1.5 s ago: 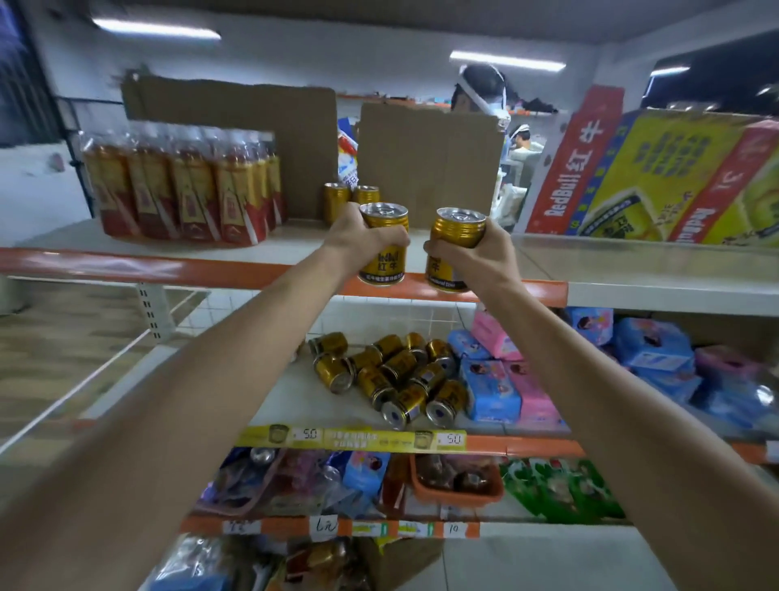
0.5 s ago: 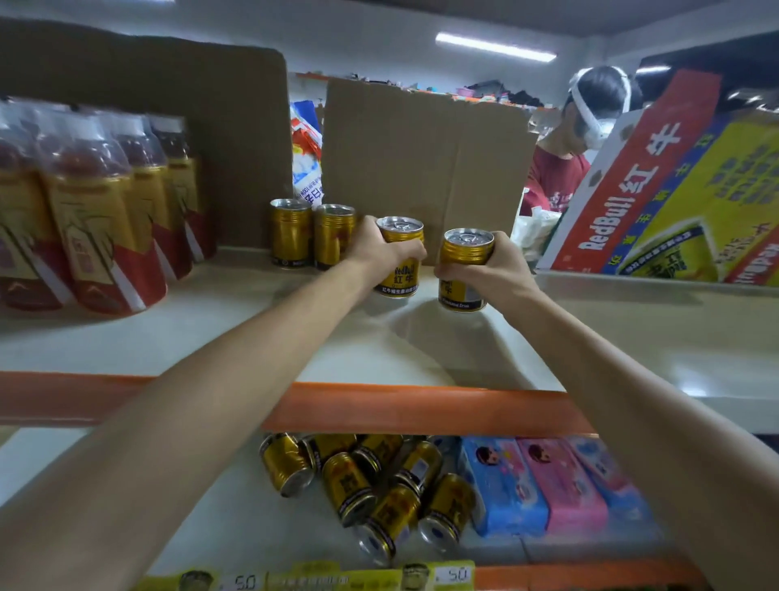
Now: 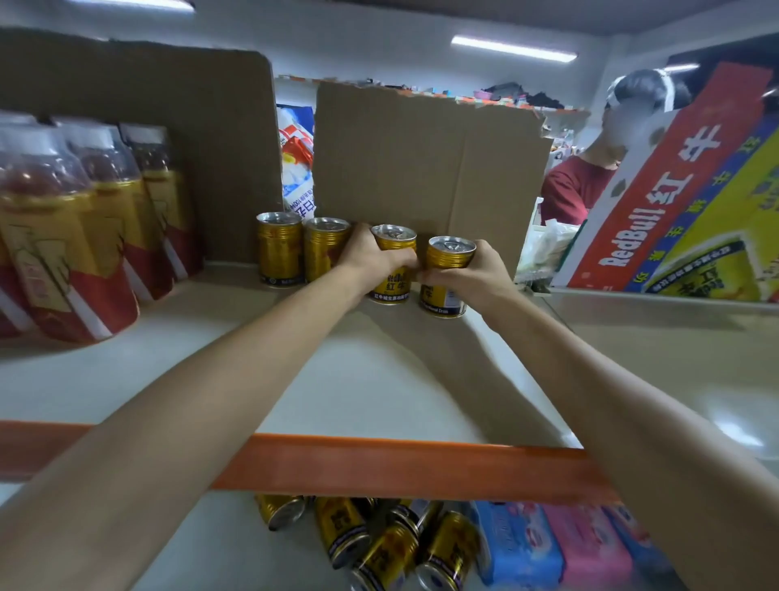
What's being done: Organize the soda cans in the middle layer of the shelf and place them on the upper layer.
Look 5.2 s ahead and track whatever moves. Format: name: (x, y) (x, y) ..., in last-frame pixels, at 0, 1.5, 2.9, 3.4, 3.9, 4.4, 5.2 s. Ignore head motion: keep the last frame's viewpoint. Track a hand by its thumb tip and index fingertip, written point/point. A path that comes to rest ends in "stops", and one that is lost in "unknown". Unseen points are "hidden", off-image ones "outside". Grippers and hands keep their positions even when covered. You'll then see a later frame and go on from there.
gold Red Bull can: (342, 528) (342, 528) (342, 528) (342, 528) (342, 528) (342, 528) (329, 507)
left hand: (421, 259)/(388, 236) (400, 267)/(404, 226) (322, 312)/(310, 307) (263, 550)/(288, 508) outside (231, 584)/(225, 584) (250, 514)/(285, 467)
right hand: (416, 279)/(438, 261) (426, 288)/(458, 253) (487, 368)/(481, 355) (439, 541)/(438, 507) outside (327, 586)/(341, 559) (316, 528)/(345, 484)

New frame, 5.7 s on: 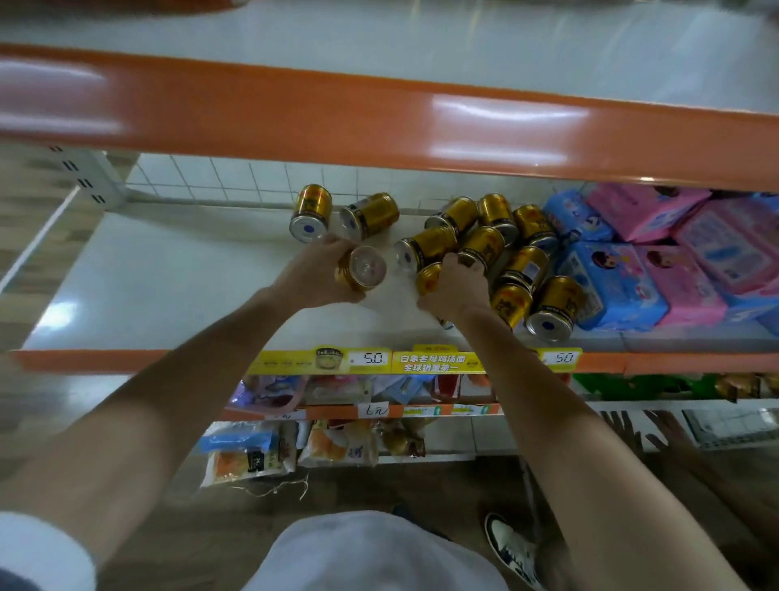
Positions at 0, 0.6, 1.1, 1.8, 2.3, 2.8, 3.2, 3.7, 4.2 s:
gold Red Bull can: (359, 269) (333, 302) (336, 302) (334, 298) (333, 296) (313, 298) (332, 322) (404, 396) (636, 56)
gold Red Bull can: (433, 285) (404, 291) (395, 297) (398, 294) (401, 296) (402, 304) (419, 333) (529, 375) outside
left hand: (359, 303)/(360, 255) (331, 325)/(337, 280) (329, 324)/(337, 282) (355, 320)/(323, 280) (357, 314)/(327, 278) (333, 312)/(305, 273) (352, 339)/(318, 290) (452, 431)/(399, 310) unknown
right hand: (423, 298)/(447, 261) (396, 314)/(414, 259) (375, 314)/(405, 268) (373, 319)/(400, 277) (385, 320)/(399, 281) (378, 317)/(404, 285) (387, 344)/(416, 301) (486, 382)/(516, 315) outside

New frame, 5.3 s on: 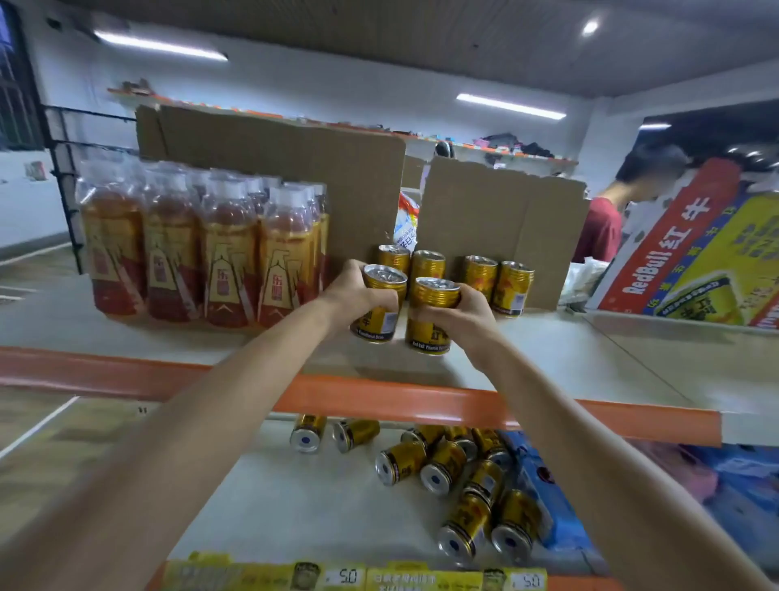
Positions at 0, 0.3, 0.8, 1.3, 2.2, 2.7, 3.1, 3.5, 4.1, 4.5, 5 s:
gold Red Bull can: (379, 302) (383, 291) (388, 282) (389, 284) (393, 283) (388, 305) stops
gold Red Bull can: (431, 316) (426, 302) (429, 288) (428, 290) (431, 289) (427, 307) stops
left hand: (400, 302)/(375, 274) (406, 291)/(379, 267) (410, 281)/(391, 262) (414, 282)/(385, 262) (384, 287)/(375, 261) (382, 322)/(359, 341) (325, 381)/(307, 391) (275, 432)/(233, 466) (311, 576)/outside (351, 563)/outside (369, 490)/(357, 499)
right hand: (410, 315)/(424, 296) (409, 309)/(419, 283) (408, 289)/(422, 266) (410, 294)/(439, 263) (427, 283)/(452, 279) (478, 330)/(469, 334) (420, 391)/(431, 391) (383, 492)/(374, 484) (444, 566)/(451, 572) (485, 562)/(494, 588) (469, 515)/(476, 529)

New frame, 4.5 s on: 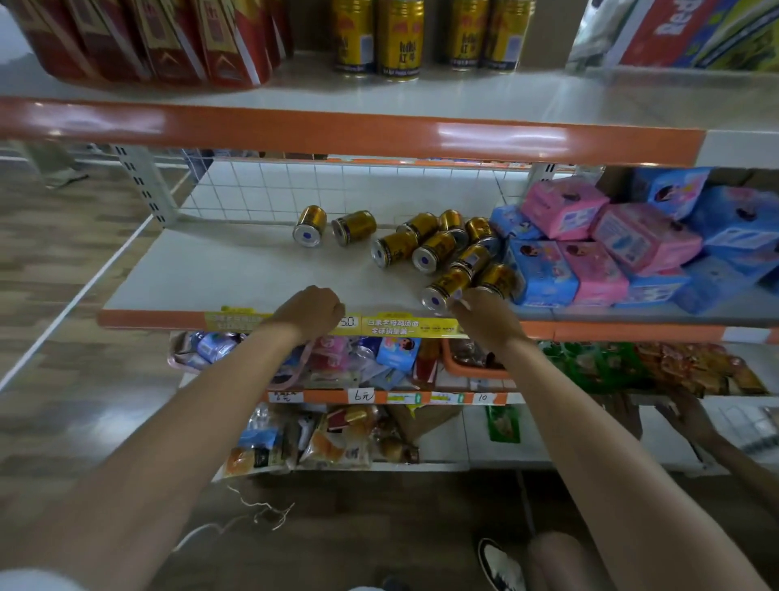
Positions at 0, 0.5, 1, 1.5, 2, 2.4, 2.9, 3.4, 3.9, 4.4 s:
gold Red Bull can: (393, 247) (393, 247) (396, 237) (393, 242) (366, 271) (340, 264) (331, 269) stops
gold Red Bull can: (446, 289) (446, 289) (443, 284) (442, 286) (424, 283) (405, 275) (387, 280) (383, 275) (376, 273) (376, 277)
left hand: (339, 301)/(322, 323) (358, 262)/(350, 271) (395, 248)/(390, 238) (389, 259)/(387, 238) (355, 290)/(365, 262) (341, 292)/(339, 251) (339, 288)/(330, 257) stops
right hand: (449, 297)/(457, 318) (444, 274)/(450, 285) (430, 272)/(458, 272) (424, 283)/(457, 268) (408, 295)/(443, 269) (387, 282)/(415, 247) (370, 290)/(393, 259) (369, 283)/(384, 252) (387, 279)/(360, 254) (372, 293)/(378, 262)

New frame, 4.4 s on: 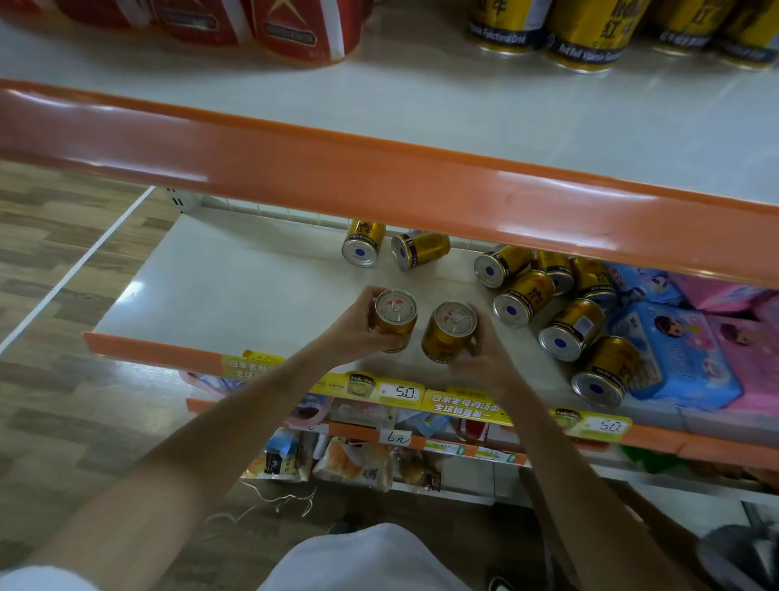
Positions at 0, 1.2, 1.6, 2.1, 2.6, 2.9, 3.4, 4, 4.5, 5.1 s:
gold Red Bull can: (393, 319) (397, 317) (402, 321) (400, 375) (478, 447) (664, 377) hidden outside outside (744, 2)
gold Red Bull can: (448, 331) (451, 330) (468, 335) (487, 397) (598, 497) outside hidden outside outside outside
left hand: (399, 346)/(391, 301) (410, 341)/(399, 299) (420, 342)/(404, 300) (425, 395)/(404, 343) (549, 522)/(478, 377) outside/(668, 246) unknown
right hand: (446, 366)/(455, 312) (426, 341)/(457, 315) (445, 347)/(471, 319) (450, 396)/(490, 371) (533, 488)/(605, 435) (756, 461)/outside unknown

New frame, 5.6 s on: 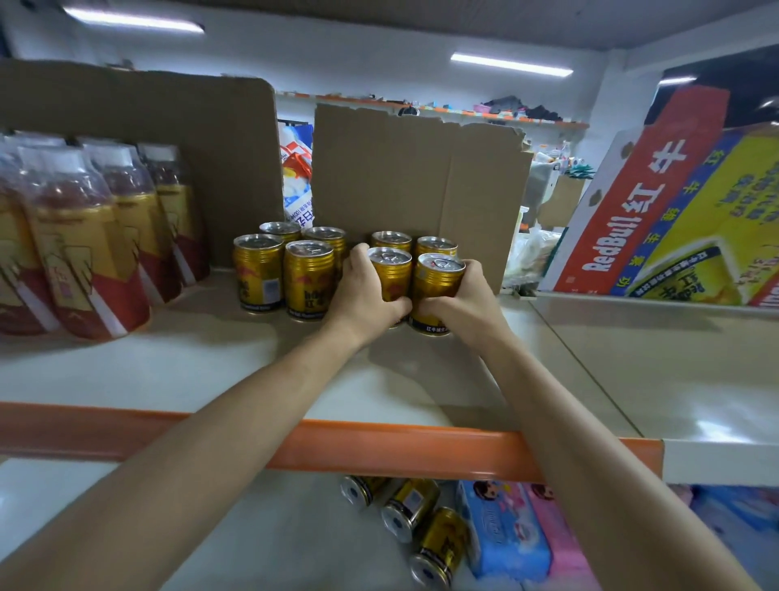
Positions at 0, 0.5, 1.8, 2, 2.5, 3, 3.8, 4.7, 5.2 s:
gold Red Bull can: (439, 547) (439, 547) (439, 547) (439, 547) (439, 547) (439, 547) (439, 547) (436, 520) (437, 531)
left hand: (408, 302)/(367, 250) (399, 293)/(381, 250) (395, 284)/(375, 240) (379, 279)/(365, 277) (270, 356)/(235, 390) (213, 507)/(166, 552) outside (380, 503)/(373, 508) (430, 504)/(413, 475)
right hand: (419, 309)/(445, 272) (421, 305)/(442, 265) (424, 308)/(443, 272) (427, 304)/(454, 281) (370, 373)/(391, 375) (312, 583)/(308, 533) outside (412, 536)/(435, 514) (424, 527)/(464, 524)

